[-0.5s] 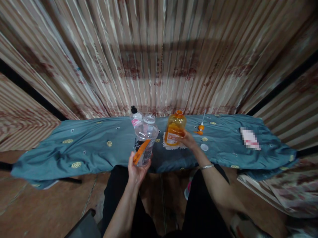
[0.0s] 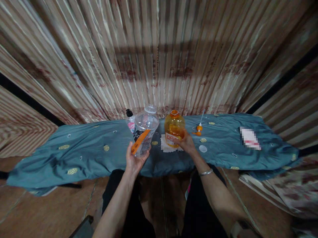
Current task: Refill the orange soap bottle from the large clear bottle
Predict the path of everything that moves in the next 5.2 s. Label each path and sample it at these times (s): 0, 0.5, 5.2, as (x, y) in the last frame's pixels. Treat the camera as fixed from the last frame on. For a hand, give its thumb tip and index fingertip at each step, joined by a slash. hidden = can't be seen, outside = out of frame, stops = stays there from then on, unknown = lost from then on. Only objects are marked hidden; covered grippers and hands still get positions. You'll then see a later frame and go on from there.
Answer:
large clear bottle: (145, 132) (151, 134) (148, 131)
left hand: (132, 141)/(139, 138) (138, 141)/(145, 140) (142, 143)/(129, 134)

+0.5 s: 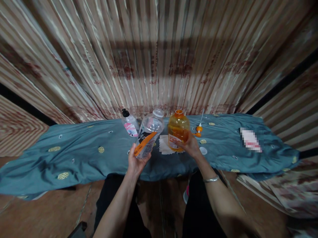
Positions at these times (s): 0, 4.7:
left hand: (136, 143)/(142, 141) (139, 146)/(125, 136)

